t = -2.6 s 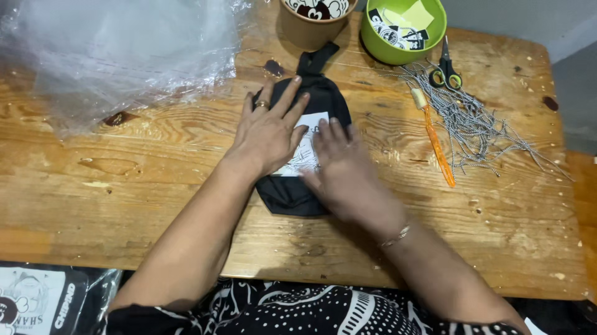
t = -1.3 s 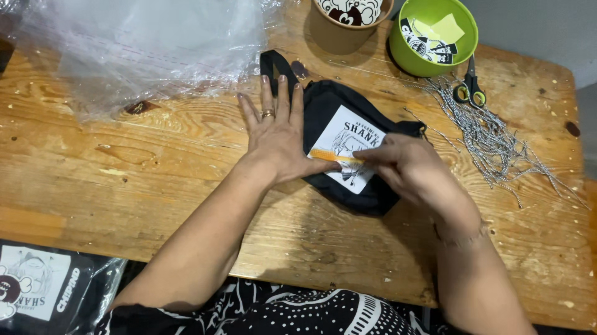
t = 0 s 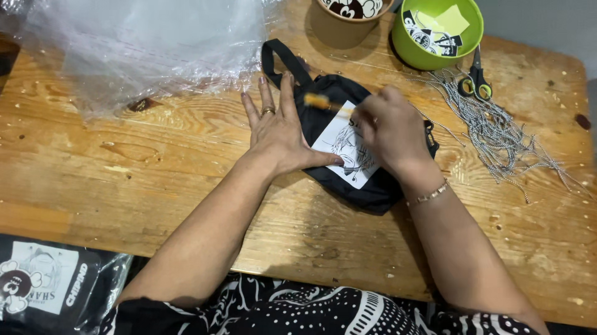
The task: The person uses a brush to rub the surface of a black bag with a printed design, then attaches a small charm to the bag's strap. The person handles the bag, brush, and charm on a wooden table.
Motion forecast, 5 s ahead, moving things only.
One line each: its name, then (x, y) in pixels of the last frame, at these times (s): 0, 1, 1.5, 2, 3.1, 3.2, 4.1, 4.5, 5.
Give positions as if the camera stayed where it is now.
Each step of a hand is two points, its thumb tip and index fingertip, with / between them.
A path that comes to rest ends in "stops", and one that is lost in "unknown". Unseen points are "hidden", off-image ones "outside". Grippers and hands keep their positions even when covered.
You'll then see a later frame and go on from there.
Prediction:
black pouch with white print: (353, 144) (350, 140) (338, 146) (324, 137) stops
orange toothbrush: (351, 112) (368, 101) (442, 134) (406, 114) (398, 157) (390, 157) (407, 121) (420, 100) (431, 107)
left hand: (340, 162)/(285, 74) (368, 141)/(341, 76) (360, 161)/(313, 105) (351, 144)/(302, 89) (361, 177)/(332, 96) (361, 178)/(333, 97) (362, 180)/(334, 96) (361, 180)/(333, 97) (359, 182)/(318, 85)
right hand: (361, 117)/(360, 114) (369, 103)/(372, 102) (439, 127)/(439, 126) (413, 123)/(417, 121) (404, 157)/(400, 156) (395, 158)/(394, 155) (418, 123)/(413, 129) (425, 109)/(428, 110) (440, 112)/(440, 113)

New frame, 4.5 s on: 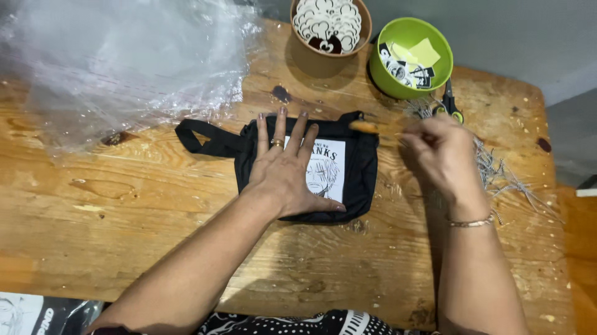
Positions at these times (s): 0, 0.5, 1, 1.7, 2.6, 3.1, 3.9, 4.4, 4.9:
black pouch with white print: (308, 169) (310, 170) (317, 169) (319, 170) (317, 159) (318, 158) (296, 143) (294, 145) (296, 150)
orange toothbrush: (398, 131) (409, 139) (409, 145) (418, 150) (362, 172) (365, 191) (371, 181) (380, 179) (406, 131)
left hand: (345, 210)/(315, 126) (342, 211)/(300, 116) (329, 153)/(283, 95) (305, 137)/(284, 90) (278, 127)/(307, 100) (289, 131)/(306, 102) (310, 137)/(295, 110) (324, 154)/(296, 111) (328, 163)/(303, 117)
right hand: (403, 138)/(407, 139) (418, 143)/(418, 143) (425, 146)/(422, 155) (441, 163)/(436, 154) (378, 174)/(368, 171) (387, 193)/(373, 193) (387, 184)/(383, 177) (391, 175)/(387, 175) (433, 129)/(425, 128)

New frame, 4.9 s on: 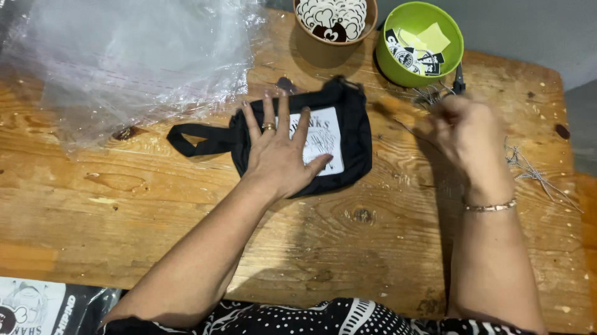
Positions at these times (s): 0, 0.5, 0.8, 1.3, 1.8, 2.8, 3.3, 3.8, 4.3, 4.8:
black pouch with white print: (301, 142) (306, 147) (310, 152) (324, 161) (328, 162) (329, 164) (353, 152) (338, 135) (336, 139) (342, 157)
orange toothbrush: (412, 121) (388, 146) (375, 138) (361, 144) (428, 138) (409, 122) (476, 71) (412, 159) (360, 135) (371, 123)
left hand: (333, 155)/(307, 109) (335, 164)/(315, 113) (337, 171)/(317, 117) (351, 191)/(308, 92) (348, 192)/(314, 98) (351, 193)/(325, 103) (326, 127)/(298, 123) (322, 189)/(319, 155) (339, 160)/(291, 95) (342, 186)/(299, 115)
right hand: (440, 118)/(432, 117) (397, 147)/(394, 145) (388, 138)/(381, 135) (372, 147)/(366, 141) (439, 147)/(433, 143) (377, 142)/(390, 116) (431, 121)/(437, 100) (418, 187)/(408, 170) (377, 139)/(369, 134) (392, 131)/(384, 127)

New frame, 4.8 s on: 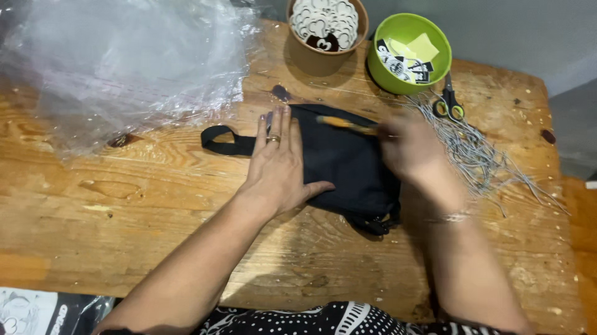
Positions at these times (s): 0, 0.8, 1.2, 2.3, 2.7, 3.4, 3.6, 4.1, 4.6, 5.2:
black pouch with white print: (336, 163) (341, 166) (342, 171) (345, 176) (347, 174) (350, 176) (349, 176) (347, 175) (346, 181) (317, 173)
orange toothbrush: (364, 129) (425, 126) (431, 144) (346, 159) (346, 138) (343, 145) (339, 150) (348, 136) (387, 142) (375, 144)
left hand: (336, 192)/(293, 122) (341, 190)/(320, 125) (341, 197)/(320, 134) (335, 195)/(302, 105) (338, 196)/(292, 102) (341, 198)/(299, 101) (340, 196)/(300, 101) (345, 198)/(309, 104) (335, 175)/(313, 125) (321, 163)/(284, 117)
right hand: (384, 138)/(376, 134) (434, 135)/(427, 132) (451, 151)/(437, 153) (350, 159)/(344, 156) (357, 139)/(352, 134) (347, 147)/(344, 140) (344, 154)/(341, 146) (349, 143)/(351, 136) (404, 148)/(397, 143) (387, 147)/(384, 141)

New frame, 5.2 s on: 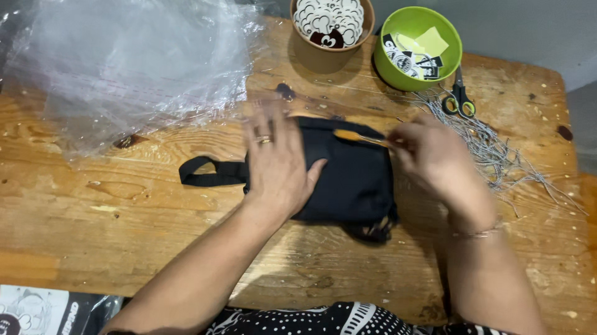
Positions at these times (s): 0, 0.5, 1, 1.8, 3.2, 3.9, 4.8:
black pouch with white print: (322, 172) (318, 168) (312, 163) (312, 163) (316, 161) stops
orange toothbrush: (381, 142) (389, 133) (398, 135) (410, 159) (378, 189) (348, 191) (394, 118)
left hand: (326, 162)/(288, 116) (335, 175)/(328, 131) (342, 190)/(319, 126) (340, 193)/(318, 126) (317, 139)/(304, 103) (326, 144)/(307, 106) (313, 140)/(301, 100)
right hand: (393, 146)/(390, 140) (398, 136)/(396, 130) (405, 140)/(400, 134) (423, 157)/(410, 155) (397, 184)/(390, 184) (360, 186)/(354, 186) (411, 124)/(409, 124)

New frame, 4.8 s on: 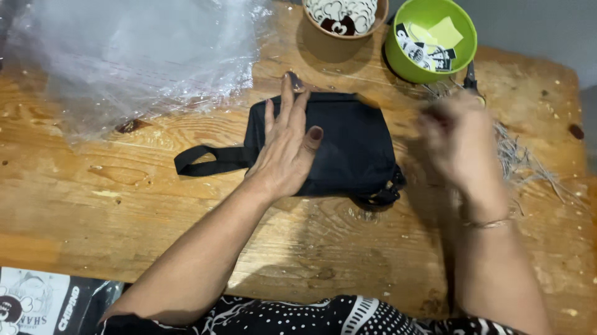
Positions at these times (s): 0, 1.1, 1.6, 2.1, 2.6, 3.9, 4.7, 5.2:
black pouch with white print: (323, 146) (323, 160) (322, 159) (326, 170) (323, 177) (326, 173) (306, 181) (277, 176)
orange toothbrush: (403, 110) (373, 121) (383, 177) (377, 187) (394, 110) (394, 113) (384, 104) (393, 107)
left hand: (321, 129)/(309, 88) (329, 175)/(307, 140) (363, 201)/(304, 119) (321, 230)/(322, 114) (310, 231)/(323, 125) (316, 217)/(301, 100) (313, 163)/(319, 111) (339, 172)/(330, 159)
right hand: (421, 117)/(419, 117) (381, 124)/(376, 118) (396, 173)/(389, 175) (392, 179)/(387, 182) (399, 115)/(403, 106) (399, 115)/(402, 114) (401, 116)/(396, 107) (406, 121)/(403, 112)

